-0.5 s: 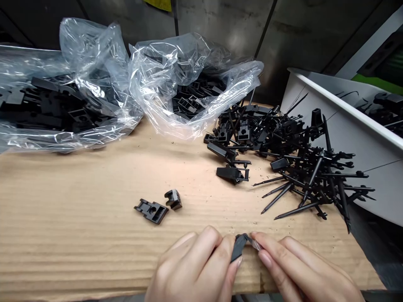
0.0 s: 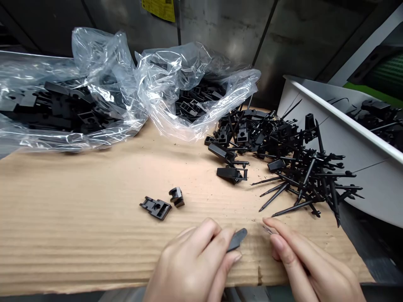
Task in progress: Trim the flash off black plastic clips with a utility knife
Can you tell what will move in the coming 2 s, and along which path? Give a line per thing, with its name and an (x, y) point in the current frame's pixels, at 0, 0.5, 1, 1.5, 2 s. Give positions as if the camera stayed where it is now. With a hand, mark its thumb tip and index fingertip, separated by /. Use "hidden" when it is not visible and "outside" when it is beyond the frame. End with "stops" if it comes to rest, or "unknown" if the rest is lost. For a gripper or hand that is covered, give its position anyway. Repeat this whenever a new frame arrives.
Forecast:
slim utility knife: hidden (253, 247) (241, 239) (249, 253) (243, 249)
left hand: (228, 247)/(236, 229) (221, 223)/(223, 248) (220, 225)/(223, 246) (221, 225)/(223, 249) (220, 227)/(223, 251)

